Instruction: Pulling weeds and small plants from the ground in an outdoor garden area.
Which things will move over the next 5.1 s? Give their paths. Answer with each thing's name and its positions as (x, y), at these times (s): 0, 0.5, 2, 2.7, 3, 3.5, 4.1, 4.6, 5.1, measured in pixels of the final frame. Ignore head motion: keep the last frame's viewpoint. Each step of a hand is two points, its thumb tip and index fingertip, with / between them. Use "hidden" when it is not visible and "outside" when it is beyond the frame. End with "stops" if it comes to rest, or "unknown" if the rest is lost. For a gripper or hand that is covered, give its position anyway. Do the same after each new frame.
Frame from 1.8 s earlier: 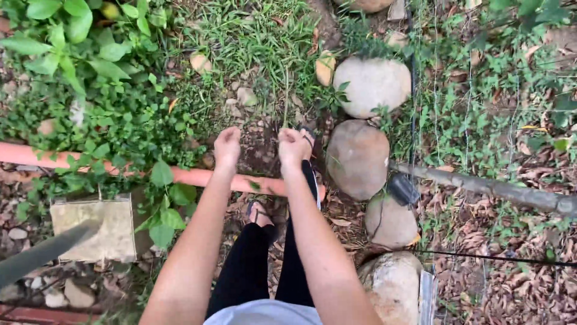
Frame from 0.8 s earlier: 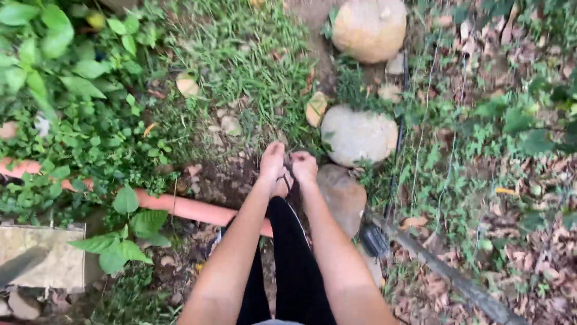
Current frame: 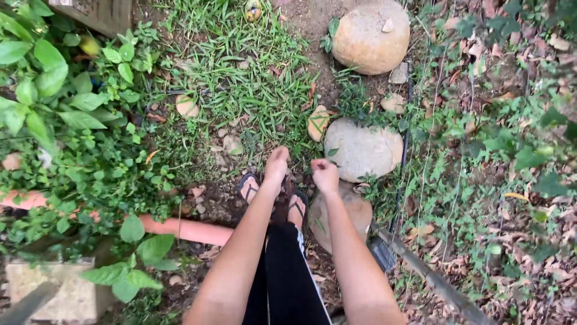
thin pale weed stem: hidden hidden (270, 186) (195, 264) hidden hidden hidden hidden hidden
left hand: (284, 150)/(285, 147) (285, 158)/(289, 161) (275, 195)/(279, 193) (196, 291)/(198, 279) (159, 318)/(153, 306) (213, 256)/(214, 236) (256, 145)/(251, 141) (243, 122)/(243, 124) (247, 132)/(246, 136)
right hand: (314, 165)/(312, 161) (298, 155)/(303, 155) (286, 194)/(282, 194) (195, 278)/(194, 277) (185, 290)/(184, 284) (265, 232)/(264, 221) (309, 157)/(308, 151) (283, 134)/(277, 129) (265, 128)/(262, 127)

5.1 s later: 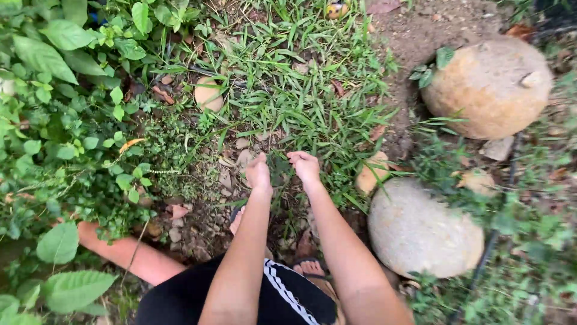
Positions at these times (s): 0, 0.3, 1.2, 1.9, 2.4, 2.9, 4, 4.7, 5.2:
bunch of grassy weeds with roots: hidden (274, 165) (257, 150) (254, 167) (257, 168) (259, 167) (257, 173) (285, 172) (290, 177)
left hand: (263, 155)/(259, 159) (265, 167)/(266, 167) (278, 151)/(280, 151) (255, 175)/(255, 167) (260, 166)/(263, 166) (276, 159)/(277, 157) (269, 173)/(264, 171) (282, 166)/(283, 170) (287, 174)/(289, 178)
right hand: (293, 157)/(288, 153) (275, 172)/(277, 171) (282, 159)/(279, 158) (263, 165)/(265, 162) (267, 169)/(266, 169) (279, 168)/(278, 168) (300, 179)/(299, 181) (283, 185)/(283, 183) (298, 160)/(292, 160)

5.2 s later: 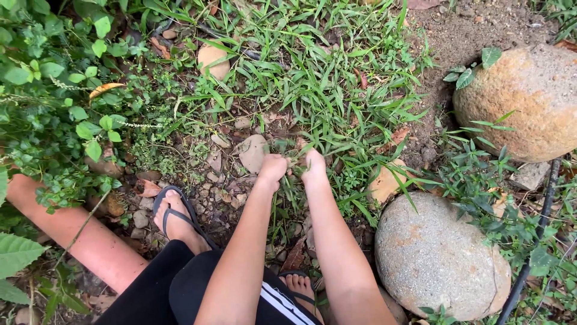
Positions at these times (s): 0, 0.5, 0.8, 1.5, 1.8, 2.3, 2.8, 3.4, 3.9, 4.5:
bunch of grassy weeds with roots: (293, 164) (318, 148) (320, 156) (276, 180) (277, 177) (305, 177) (313, 167) (319, 164) (311, 186) (313, 182)
left hand: (291, 160)/(293, 164) (308, 148)/(312, 152) (311, 152)/(314, 154) (281, 168)/(275, 172) (281, 164)/(282, 174) (307, 158)/(312, 162) (314, 156)/(318, 158) (312, 158)/(317, 156) (314, 180)/(314, 182) (307, 187)/(305, 187)
right hand: (307, 145)/(299, 145) (337, 143)/(331, 139) (340, 145)/(342, 152) (315, 191)/(330, 182) (325, 181)/(325, 181) (324, 181)/(320, 171) (316, 186)/(315, 171) (344, 166)/(336, 167) (331, 162)/(328, 162) (342, 144)/(338, 149)

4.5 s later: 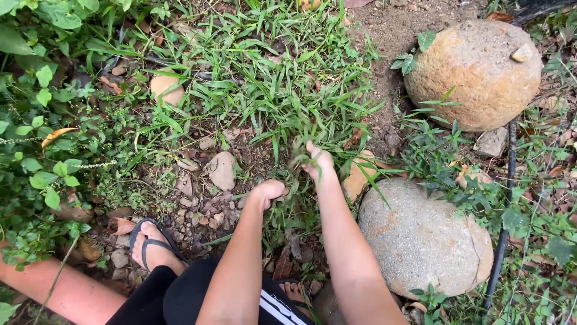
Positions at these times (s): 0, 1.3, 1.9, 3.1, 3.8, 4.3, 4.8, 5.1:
bunch of grassy weeds with roots: (292, 185) (270, 176) (296, 166) (311, 153) (349, 97) hidden hidden hidden
left hand: (288, 191)/(286, 191) (248, 156)/(249, 153) (271, 156)/(278, 151) (299, 158)/(303, 160) (299, 140)/(305, 149) unknown
right hand: (312, 143)/(309, 149) (341, 163)/(344, 159) (320, 158)/(329, 159) (331, 162)/(331, 167) (333, 154)/(327, 143) unknown

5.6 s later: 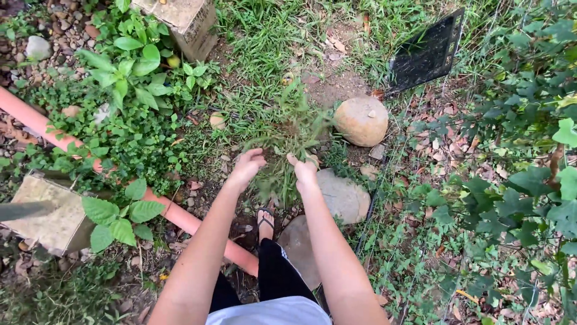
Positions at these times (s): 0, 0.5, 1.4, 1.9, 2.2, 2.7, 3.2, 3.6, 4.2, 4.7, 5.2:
bunch of grassy weeds with roots: (290, 144) (249, 159) (137, 250) (70, 269) (11, 308) hidden hidden hidden hidden hidden hidden
left hand: (264, 162)/(262, 150) (215, 181)/(220, 178) (90, 273)/(105, 257) outside/(2, 309) outside (35, 294)/(43, 284) (176, 245)/(181, 237) (236, 212)/(235, 206) (283, 149)/(285, 153) (289, 95)/(290, 98) (283, 94)/(284, 96)
right hand: (289, 155)/(293, 148) (243, 177)/(249, 173) (125, 264)/(135, 256) (55, 284)/(76, 272) (1, 318)/(24, 303) (90, 292)/(94, 282) (224, 265)/(222, 268) (257, 227)/(257, 224) (298, 171)/(297, 169) (322, 129)/(324, 127) (307, 112)/(308, 111)

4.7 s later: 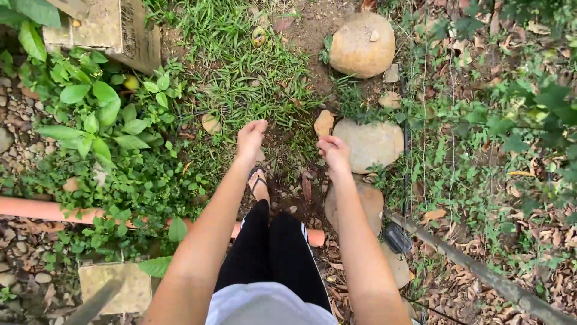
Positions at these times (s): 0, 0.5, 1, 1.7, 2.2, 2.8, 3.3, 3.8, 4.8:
clump of long green grass: hidden hidden (273, 127) (273, 127) (271, 135) (274, 138) (279, 146) (290, 138) (278, 149)
left hand: (264, 122)/(265, 122) (253, 112)/(255, 111) (262, 132)/(261, 129) (264, 141)/(262, 140) (269, 138)/(272, 138) (277, 143)/(278, 143) (290, 149)/(290, 148) (274, 134)/(276, 135) (265, 142)/(265, 143)
right hand: (320, 142)/(320, 138) (290, 117)/(290, 115) (288, 121)/(288, 119) (272, 130)/(275, 127) (277, 138)/(276, 137) (273, 130)/(277, 135) (283, 139)/(282, 138) (290, 128)/(289, 127) (274, 137)/(274, 136)

